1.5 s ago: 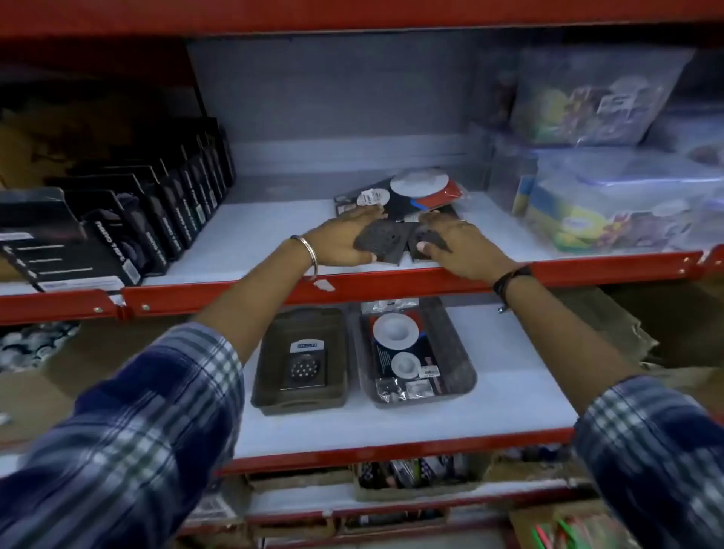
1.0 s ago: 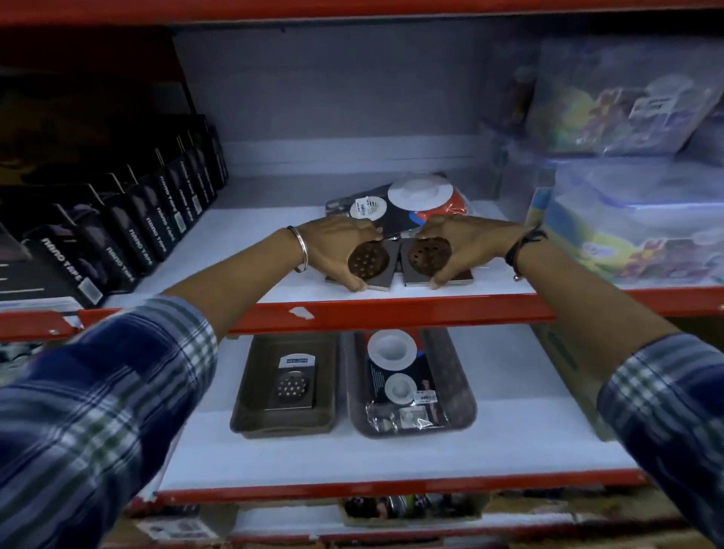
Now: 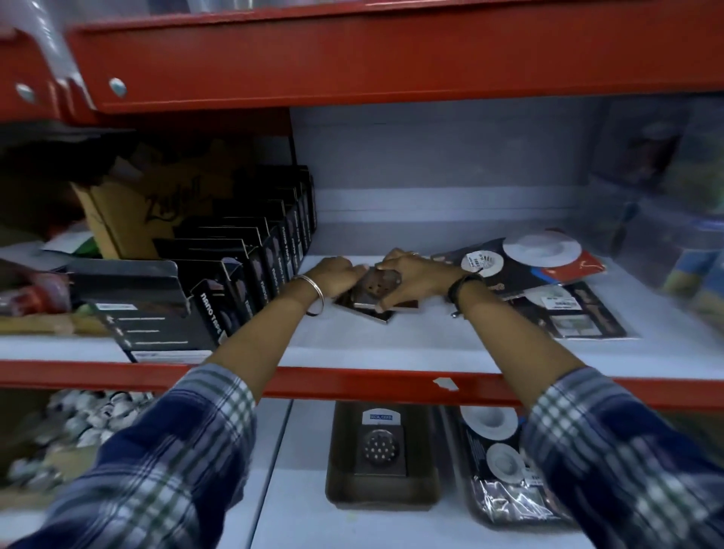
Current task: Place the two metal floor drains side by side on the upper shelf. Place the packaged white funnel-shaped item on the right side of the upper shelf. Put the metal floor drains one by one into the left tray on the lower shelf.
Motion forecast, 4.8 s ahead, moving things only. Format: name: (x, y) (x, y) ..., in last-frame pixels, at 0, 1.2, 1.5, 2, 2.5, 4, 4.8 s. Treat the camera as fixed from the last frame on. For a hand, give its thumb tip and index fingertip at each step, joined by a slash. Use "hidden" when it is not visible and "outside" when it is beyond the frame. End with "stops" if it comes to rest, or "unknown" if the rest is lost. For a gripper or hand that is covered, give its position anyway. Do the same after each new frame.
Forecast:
square metal floor drain: (380, 285) (378, 293) (359, 291) (359, 291) (359, 291) (373, 290) (390, 459)
packaged white funnel-shaped strainer: (518, 260) (518, 260) (512, 262) (520, 248) (539, 278) (540, 284) (540, 284)
left hand: (366, 265)/(354, 284) (361, 286)/(347, 276) (446, 250)/(428, 241) (481, 239)/(474, 256) (531, 302)/(508, 290) (343, 347)/(330, 301) (340, 347)/(327, 298)
right hand: (376, 313)/(379, 289) (391, 283)/(410, 285) (493, 279)/(505, 282) (548, 262)/(554, 264) (589, 283)/(588, 295) (362, 315)/(373, 278) (388, 505)/(384, 443)

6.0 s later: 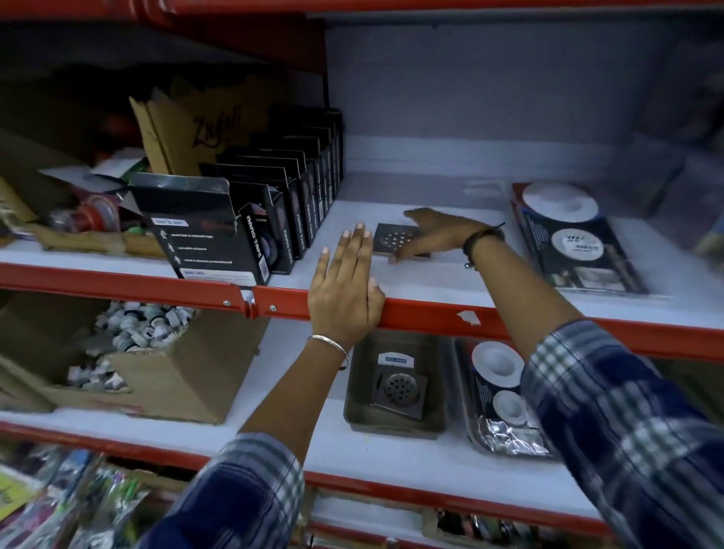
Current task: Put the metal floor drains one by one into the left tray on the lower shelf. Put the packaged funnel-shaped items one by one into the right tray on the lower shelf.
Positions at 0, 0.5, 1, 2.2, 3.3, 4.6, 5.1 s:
square metal floor drain: (398, 240) (412, 239) (423, 399) (405, 395) stops
packaged white funnel-shaped strainer: (571, 234) (571, 234) (571, 234) (571, 234) (664, 271) (560, 411) (576, 418)
left hand: (370, 279)/(362, 234) (370, 279)/(362, 234) (370, 278)/(363, 234) (484, 276)/(465, 226) (630, 282)/(599, 294) (562, 428)/(544, 416) (583, 254)/(537, 240)
right hand: (392, 261)/(405, 215) (407, 257)/(431, 247) (418, 440)/(412, 371) (521, 292)/(521, 290) (721, 282)/(711, 306) (605, 410)/(598, 400) (610, 258)/(636, 251)

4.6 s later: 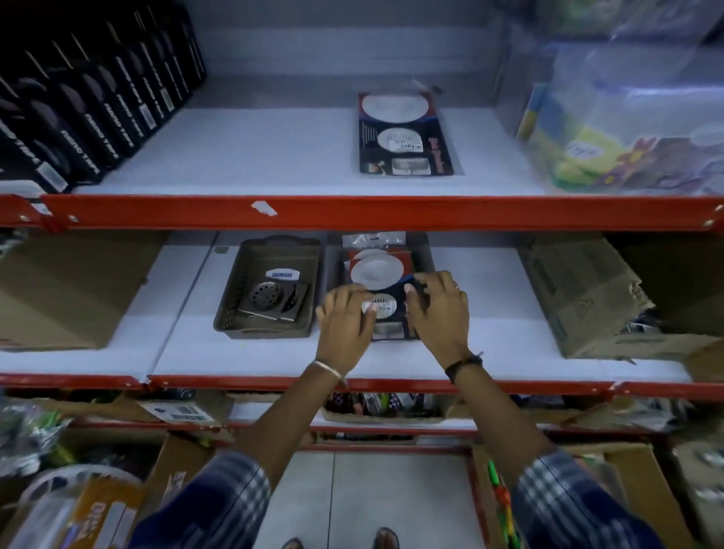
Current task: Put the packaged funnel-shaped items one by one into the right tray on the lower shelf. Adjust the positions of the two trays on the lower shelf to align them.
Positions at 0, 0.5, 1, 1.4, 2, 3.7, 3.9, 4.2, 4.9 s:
packaged white funnel-shaped strainer: (400, 134) (399, 126) (410, 117) (413, 226) (391, 316) (392, 303) stops
left hand: (375, 304)/(371, 298) (386, 136)/(353, 127) (376, 125)/(357, 125) (379, 262)/(354, 228) (370, 340)/(345, 315) unknown
right hand: (412, 285)/(416, 279) (415, 139)/(452, 133) (456, 100)/(466, 108) (461, 245)/(463, 244) (423, 327)/(440, 313) (292, 301)/(294, 295) (293, 299)/(294, 297) (295, 297)/(294, 294) (311, 270)/(319, 265)

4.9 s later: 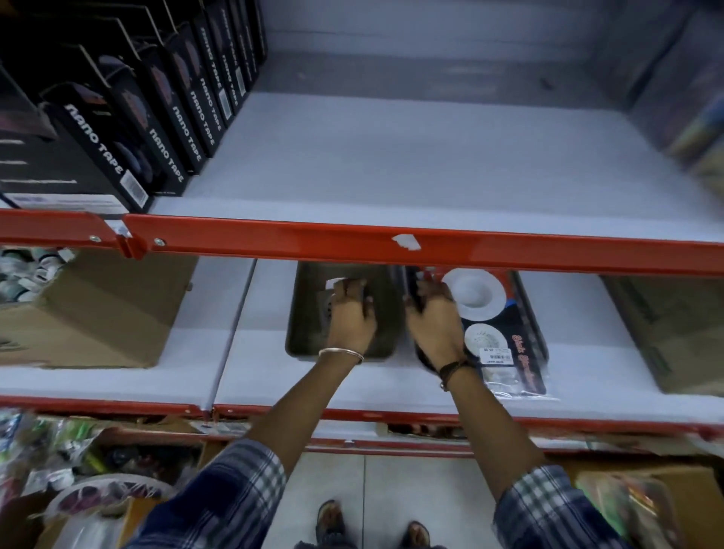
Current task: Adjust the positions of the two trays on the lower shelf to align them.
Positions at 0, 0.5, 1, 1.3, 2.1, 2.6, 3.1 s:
packaged white funnel-shaped strainer: (484, 326) (470, 314) (458, 311) (466, 314) stops
olive-brown plastic tray: (339, 311) (339, 311) (339, 311) (339, 311) (339, 311) (340, 312) (348, 360)
grey perforated plastic tray: (475, 317) (475, 317) (475, 317) (475, 317) (475, 317) (476, 312) (491, 355)
left hand: (365, 300)/(367, 282) (472, 342)/(435, 316) (450, 329)/(435, 298) (353, 312)/(348, 296) (318, 324)/(311, 295) (348, 365)/(351, 360) (347, 424)/(347, 413)
right hand: (407, 296)/(412, 289) (498, 321)/(507, 327) (482, 314)/(517, 295) (404, 307)/(408, 281) (365, 322)/(371, 303) (443, 373)/(445, 370) (457, 427)/(462, 426)

